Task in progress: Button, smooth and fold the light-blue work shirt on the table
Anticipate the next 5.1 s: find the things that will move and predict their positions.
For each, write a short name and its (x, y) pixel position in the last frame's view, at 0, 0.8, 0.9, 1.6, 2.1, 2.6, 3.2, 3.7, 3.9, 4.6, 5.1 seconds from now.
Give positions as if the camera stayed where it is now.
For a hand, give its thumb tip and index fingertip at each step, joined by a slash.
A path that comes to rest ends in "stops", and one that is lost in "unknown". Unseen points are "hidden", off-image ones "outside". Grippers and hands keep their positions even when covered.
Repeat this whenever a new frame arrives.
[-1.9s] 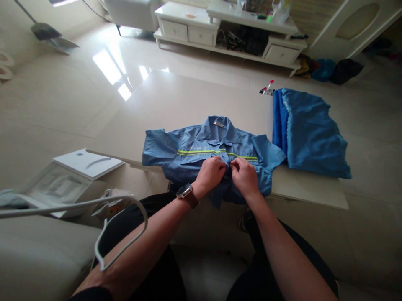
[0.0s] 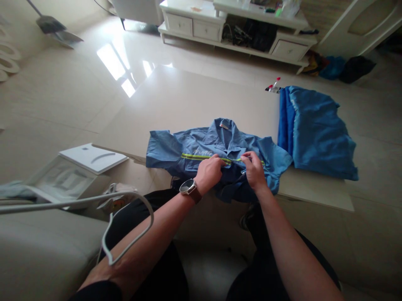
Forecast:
light-blue work shirt with yellow stripe: (225, 168) (226, 172) (226, 172) (224, 172) (221, 164) (216, 136) (218, 120) (222, 125) stops
left hand: (217, 168)/(226, 166) (224, 163)/(226, 160) (224, 163)/(228, 161) (219, 157)/(218, 152) (203, 143)/(199, 132) (204, 103)/(203, 94) (208, 95)/(210, 87) (220, 164)/(218, 163) (210, 164)/(210, 161) (231, 189)/(228, 194) (219, 181)/(218, 180)
right hand: (242, 157)/(240, 157) (232, 159)/(231, 162) (233, 159)/(231, 162) (239, 156)/(237, 157) (236, 153)/(240, 146) unknown

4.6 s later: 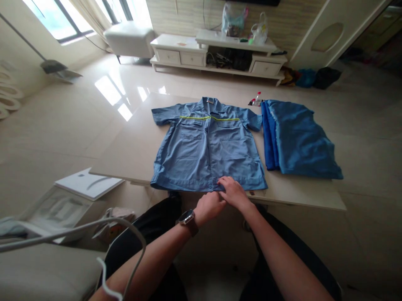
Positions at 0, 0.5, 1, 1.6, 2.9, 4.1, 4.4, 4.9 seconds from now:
left hand: (226, 202)/(223, 207) (214, 194)/(213, 194) (211, 185)/(212, 186) (221, 179)/(220, 182) (222, 181)/(224, 186) (223, 177)/(223, 182) (222, 177)/(222, 182) (220, 176)/(219, 182)
right hand: (222, 191)/(217, 186) (223, 184)/(220, 185) (225, 182)/(223, 184) (224, 178)/(224, 178) (223, 178)/(222, 180) stops

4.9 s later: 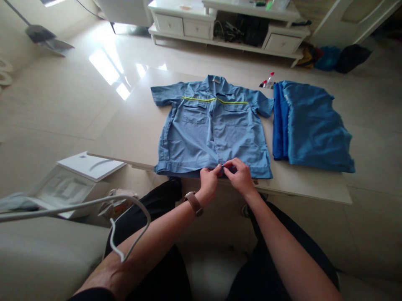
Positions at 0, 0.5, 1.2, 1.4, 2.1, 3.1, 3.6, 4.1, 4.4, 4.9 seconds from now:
left hand: (223, 164)/(222, 169) (225, 166)/(224, 171) (230, 167)/(225, 167) (229, 169)/(224, 168) (230, 165)/(225, 172) (229, 165)/(225, 174) (229, 166)/(224, 173) (227, 167)/(221, 173) (226, 168)/(219, 174) (226, 170)/(223, 178)
right hand: (225, 168)/(224, 169) (226, 164)/(227, 168) (227, 163)/(228, 166) (227, 164)/(229, 167) (230, 160)/(231, 164) (228, 161)/(229, 166) (228, 162)/(230, 166) (227, 164)/(230, 167) stops

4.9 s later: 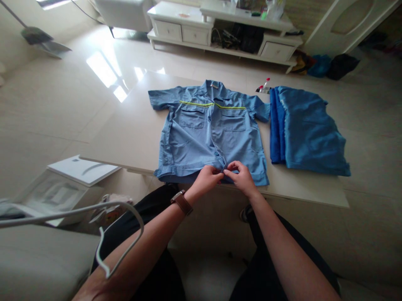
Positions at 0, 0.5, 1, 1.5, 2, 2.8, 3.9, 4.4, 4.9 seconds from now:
light-blue work shirt with yellow stripe: (211, 130) (211, 131) (209, 131) (208, 131) (211, 138) (212, 140) (213, 142) stops
left hand: (224, 174)/(221, 182) (196, 177)/(198, 174) (191, 172)/(195, 175) (194, 170)/(198, 171) (184, 189)/(187, 185) (205, 177)/(209, 170) (213, 171)/(216, 171) (215, 171)/(218, 171) (222, 171)/(220, 172)
right hand: (224, 170)/(228, 171) (225, 185)/(223, 173) (229, 178)/(225, 178) (235, 167)/(230, 166) (228, 188)/(226, 192) (217, 176)/(216, 176) (222, 176)/(218, 172) (223, 171)/(219, 172) (223, 171)/(220, 173)

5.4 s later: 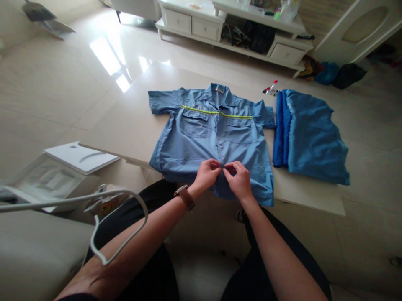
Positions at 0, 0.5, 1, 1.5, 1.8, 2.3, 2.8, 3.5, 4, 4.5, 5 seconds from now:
light-blue work shirt with yellow stripe: (217, 140) (217, 141) (216, 141) (215, 141) (215, 141) (215, 142) (215, 141) (215, 142) (216, 142) (217, 151) (219, 154)
left hand: (220, 170)/(221, 166) (225, 167)/(222, 167) (224, 166)/(219, 166) (227, 165)/(221, 166) (226, 166)/(222, 165) (224, 167)/(222, 165) (225, 166)/(223, 166) (223, 170)/(224, 166) (220, 173)/(223, 165) (216, 194)/(218, 193) (217, 173)/(219, 167)

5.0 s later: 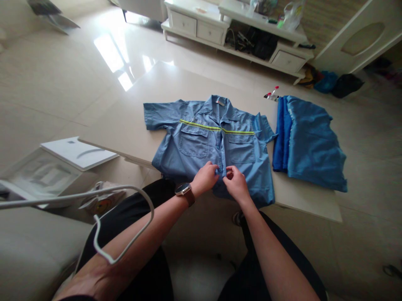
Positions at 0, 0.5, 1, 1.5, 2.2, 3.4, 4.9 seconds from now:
light-blue work shirt with yellow stripe: (220, 156) (220, 157) (220, 157) (219, 158) (219, 158) (220, 159) (220, 169)
right hand: (225, 177)/(224, 171) (225, 178)/(223, 172) (226, 172)/(222, 171) (227, 172)/(224, 170) (226, 170)/(225, 173) (229, 168)/(230, 171) (224, 176)/(220, 168)

